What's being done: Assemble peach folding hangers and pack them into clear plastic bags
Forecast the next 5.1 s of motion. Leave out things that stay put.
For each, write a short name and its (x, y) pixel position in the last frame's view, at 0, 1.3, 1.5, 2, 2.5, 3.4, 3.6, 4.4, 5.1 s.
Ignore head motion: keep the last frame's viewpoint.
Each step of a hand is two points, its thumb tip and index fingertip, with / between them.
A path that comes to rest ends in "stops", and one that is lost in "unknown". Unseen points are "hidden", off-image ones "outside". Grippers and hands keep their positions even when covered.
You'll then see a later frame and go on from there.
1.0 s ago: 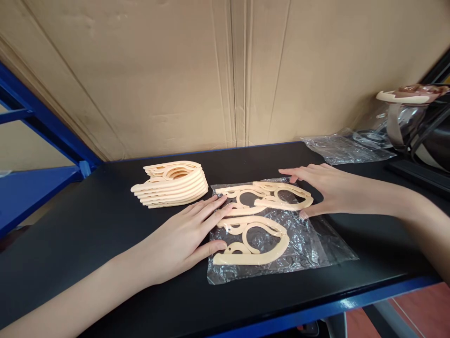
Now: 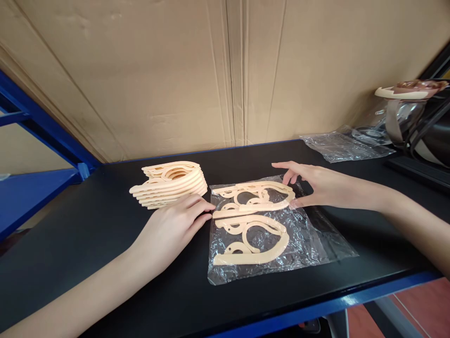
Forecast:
peach folding hanger: (264, 196) (243, 197) stops
peach folding hanger: (169, 174) (169, 174) (169, 174) (169, 174) (169, 174) (169, 174) (169, 173) (228, 206) (253, 210)
left hand: (211, 211)/(213, 212) (212, 211)/(211, 206) (212, 210)/(212, 206) (216, 211)/(212, 207) (217, 209)/(213, 205) (184, 188)/(179, 158) (169, 186)/(165, 155) (218, 221)/(213, 180) (239, 237)/(238, 192)
right hand: (289, 206)/(271, 166) (268, 198)/(259, 171) (268, 198)/(259, 173) (267, 198)/(259, 176) (269, 198)/(258, 176) (284, 173)/(278, 160) (287, 168)/(282, 156) (275, 205)/(264, 177) (265, 229)/(247, 189)

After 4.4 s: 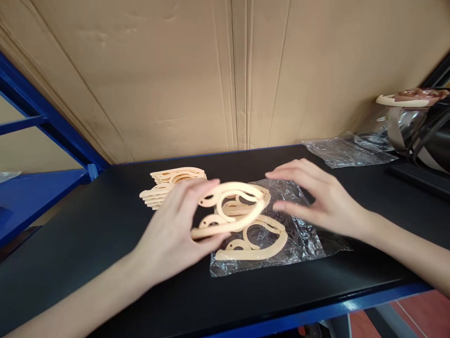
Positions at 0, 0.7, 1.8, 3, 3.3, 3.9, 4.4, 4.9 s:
clear plastic bag with hangers: (274, 230) (274, 230) (270, 222) stops
peach folding hanger: (231, 207) (254, 213) hidden (267, 231) (263, 234) (255, 236) stops
left hand: (221, 222)/(218, 182) (241, 238)/(241, 195) (231, 264)/(239, 203) (215, 249)/(240, 208) (215, 249)/(239, 207) (213, 247)/(240, 206) (214, 239)/(240, 209) (200, 196)/(208, 171)
right hand: (276, 208)/(265, 181) (266, 232)/(249, 192) unknown

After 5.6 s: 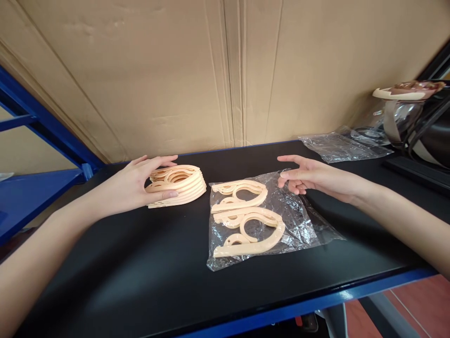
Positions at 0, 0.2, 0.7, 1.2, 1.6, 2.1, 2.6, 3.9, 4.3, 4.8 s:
peach folding hanger: (172, 176) (172, 175) (176, 170) (238, 227) (241, 215) (246, 202) (251, 207) hidden (267, 200) (257, 204)
left hand: (180, 190)/(176, 159) (178, 188)/(176, 157) (183, 184)/(176, 151) (237, 245)/(240, 204) (231, 234)/(232, 194) (219, 222)/(220, 186) (226, 227)/(225, 187) (225, 227)/(226, 186) (225, 230)/(226, 189) (224, 229)/(231, 193)
right hand: (279, 176)/(275, 159) (278, 179)/(275, 159) (284, 167)/(283, 147) (259, 251)/(240, 213) (265, 209)/(253, 183) (269, 194)/(261, 173) (259, 236)/(248, 182) unknown

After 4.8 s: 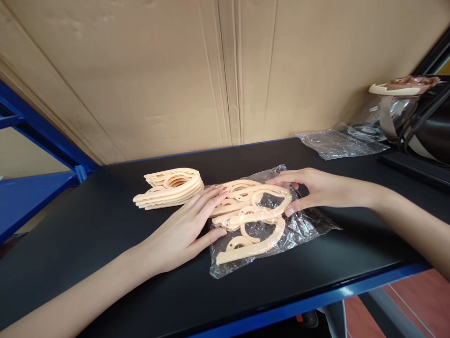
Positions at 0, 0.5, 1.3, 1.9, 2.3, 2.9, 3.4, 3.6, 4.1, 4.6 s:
clear plastic bag with hangers: (264, 222) (264, 221) (266, 222) (267, 220) (269, 219) (275, 219) (272, 224) (266, 224) (261, 222) (259, 221)
peach folding hanger: (256, 203) (245, 203) (243, 203) (244, 202) (245, 202) hidden hidden hidden hidden hidden
left hand: (223, 229)/(230, 192) (226, 229)/(232, 197) (231, 243)/(244, 207) (232, 246)/(243, 205) (234, 242)/(247, 204) (281, 224)/(280, 198) (275, 223)/(286, 206) (276, 226)/(286, 202) (278, 218)/(283, 203) (283, 226)/(288, 221)
right hand: (288, 214)/(262, 187) (272, 212)/(251, 186) (274, 176)/(262, 180) (278, 193)/(269, 175) (284, 172)/(283, 158) (286, 179)/(278, 159) (284, 169)/(271, 154) (279, 185)/(265, 160) (271, 189)/(273, 188) (267, 203)/(252, 187)

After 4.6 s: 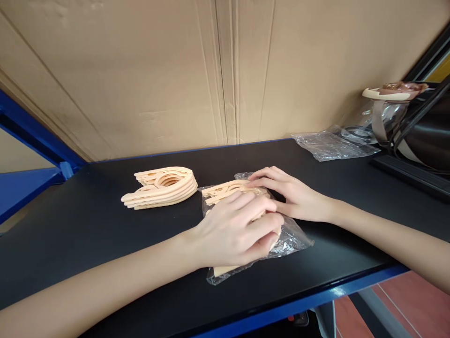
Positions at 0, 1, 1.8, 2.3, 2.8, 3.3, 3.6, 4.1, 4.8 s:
clear plastic bag with hangers: (252, 223) (243, 212) (233, 178) (230, 166) (230, 156) (236, 158) stops
clear plastic bag: (333, 145) (333, 145) (333, 145) (333, 145) (317, 163) (273, 245) (257, 232) (269, 199) (260, 201)
left hand: (276, 228)/(281, 223) (286, 243)/(283, 241) (247, 196)/(254, 186) (246, 189)/(246, 176) (254, 192)/(251, 161) (231, 230)/(244, 216) (208, 205)/(215, 199) (216, 205)/(226, 197) (197, 205)/(213, 194)
right hand: (261, 205)/(245, 188) (258, 200)/(240, 190) (261, 194)/(249, 169) (273, 174)/(272, 150) (294, 172)/(309, 177) (267, 208)/(258, 206) (269, 200)/(264, 197) (255, 276)/(249, 269) (268, 249)/(278, 254)

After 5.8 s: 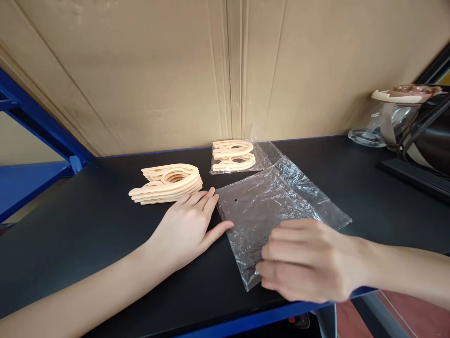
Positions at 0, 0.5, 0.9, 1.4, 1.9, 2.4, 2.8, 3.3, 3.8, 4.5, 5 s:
clear plastic bag: (278, 214) (272, 226) (277, 229) (269, 232) (265, 229) (263, 231) (256, 233) (255, 233) (255, 233) (256, 244) (257, 235)
peach folding hanger: (167, 177) (167, 177) (167, 177) (167, 177) (167, 177) (167, 177) (167, 177) (169, 176) (169, 177) (240, 209) (307, 178)
left hand: (231, 222)/(217, 197) (224, 227)/(227, 199) (223, 271)/(229, 198) (233, 241)/(228, 185) (232, 244)/(228, 186) (231, 252)/(232, 190) (175, 195)/(169, 147) (168, 188)/(167, 151) (167, 186)/(163, 149) (228, 229)/(233, 172) (224, 218)/(228, 179)
right hand: (266, 277)/(269, 272) (293, 189)/(298, 194) (279, 208)/(285, 219) (275, 260)/(242, 209) (282, 263)/(246, 207) (311, 237)/(272, 192) (301, 243)/(269, 198) (290, 192)/(287, 193) (290, 191)/(281, 184) (262, 243)/(250, 190) (308, 200)/(289, 159)

